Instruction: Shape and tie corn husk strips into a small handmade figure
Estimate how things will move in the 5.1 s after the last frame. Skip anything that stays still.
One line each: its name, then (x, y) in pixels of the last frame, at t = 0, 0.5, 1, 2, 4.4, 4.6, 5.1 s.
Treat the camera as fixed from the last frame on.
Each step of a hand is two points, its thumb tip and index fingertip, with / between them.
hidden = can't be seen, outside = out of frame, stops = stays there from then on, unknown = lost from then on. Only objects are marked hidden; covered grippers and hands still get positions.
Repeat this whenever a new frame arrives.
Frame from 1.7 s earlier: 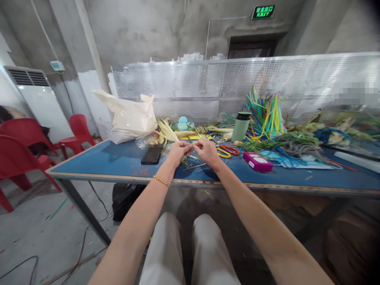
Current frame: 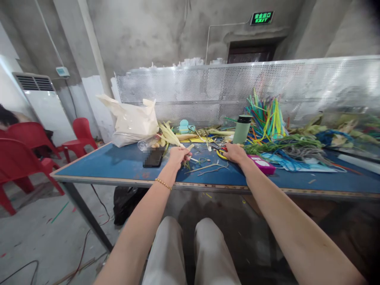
yellow-handled scissors: (222, 154) (224, 155) (219, 160) (213, 162) (224, 159) stops
left hand: (193, 149)/(189, 153) (193, 148)/(187, 152) (187, 146)/(183, 147) (191, 149)/(188, 149) (185, 159)/(185, 159) (184, 157)/(185, 156) (187, 155)/(187, 156)
right hand: (224, 153)/(225, 149) (218, 152)/(222, 149) (206, 160)/(208, 157) (200, 162)/(203, 159) (193, 150)/(195, 153) (191, 153)/(193, 155) (189, 153)/(193, 156)

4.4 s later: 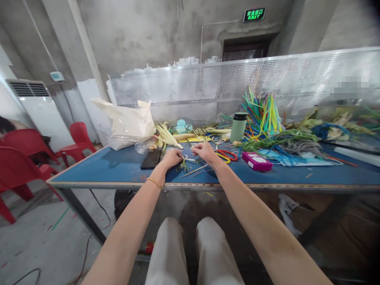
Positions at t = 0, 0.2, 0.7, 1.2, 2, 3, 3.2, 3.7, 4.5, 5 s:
green and pale corn husk figure: (183, 162) (183, 161) (184, 159) (185, 154) (182, 155) (182, 153) (181, 153) (181, 154) stops
left hand: (183, 159)/(182, 159) (181, 156)/(182, 156) (184, 155)/(184, 156) (187, 147)/(182, 147) (189, 153)/(186, 153) (189, 149)/(185, 150) stops
right hand: (190, 150)/(192, 152) (188, 153)/(190, 155) (186, 153)/(190, 155) (187, 143)/(190, 144) (185, 145)/(188, 146) (185, 146)/(186, 147) (185, 148)/(185, 148) (184, 147)/(186, 149) (185, 150)/(186, 152) (184, 149)/(187, 152)

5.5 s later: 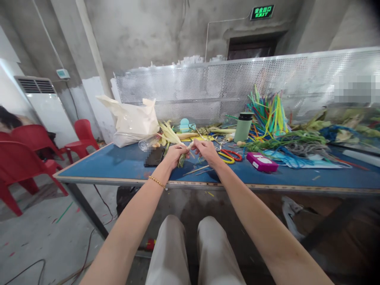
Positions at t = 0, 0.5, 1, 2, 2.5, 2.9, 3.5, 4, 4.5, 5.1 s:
right hand: (191, 141)/(191, 150) (191, 148)/(193, 152) (190, 147)/(193, 151) (190, 149)/(192, 153) stops

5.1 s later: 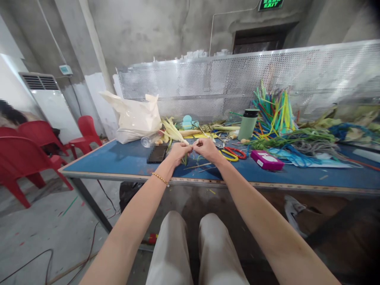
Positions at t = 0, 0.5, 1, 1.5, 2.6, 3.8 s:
left hand: (194, 150)/(191, 151) (190, 142)/(190, 145) (196, 150)/(193, 149) (196, 149)/(192, 150) (190, 144)/(186, 145) (194, 148)/(191, 148)

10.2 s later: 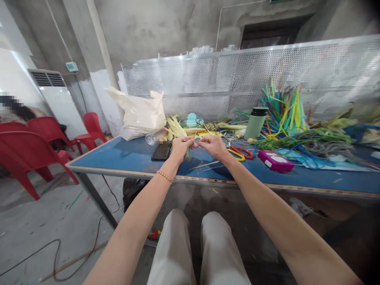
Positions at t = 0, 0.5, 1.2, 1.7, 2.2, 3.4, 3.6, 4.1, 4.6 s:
left hand: (198, 139)/(196, 140) (194, 143)/(196, 143) (204, 146)/(201, 145) (202, 142)/(200, 139) (200, 139)/(196, 140) (195, 146)/(196, 145) (196, 149)/(198, 146) (198, 152)/(200, 151) (200, 151)/(200, 149)
right hand: (196, 142)/(198, 147) (198, 145)/(195, 147) (201, 142)/(203, 144) (200, 142)/(202, 144) (200, 143)/(199, 144) (199, 144)/(197, 145) (199, 143)/(198, 145) (202, 145)/(199, 146) (200, 150)/(202, 149)

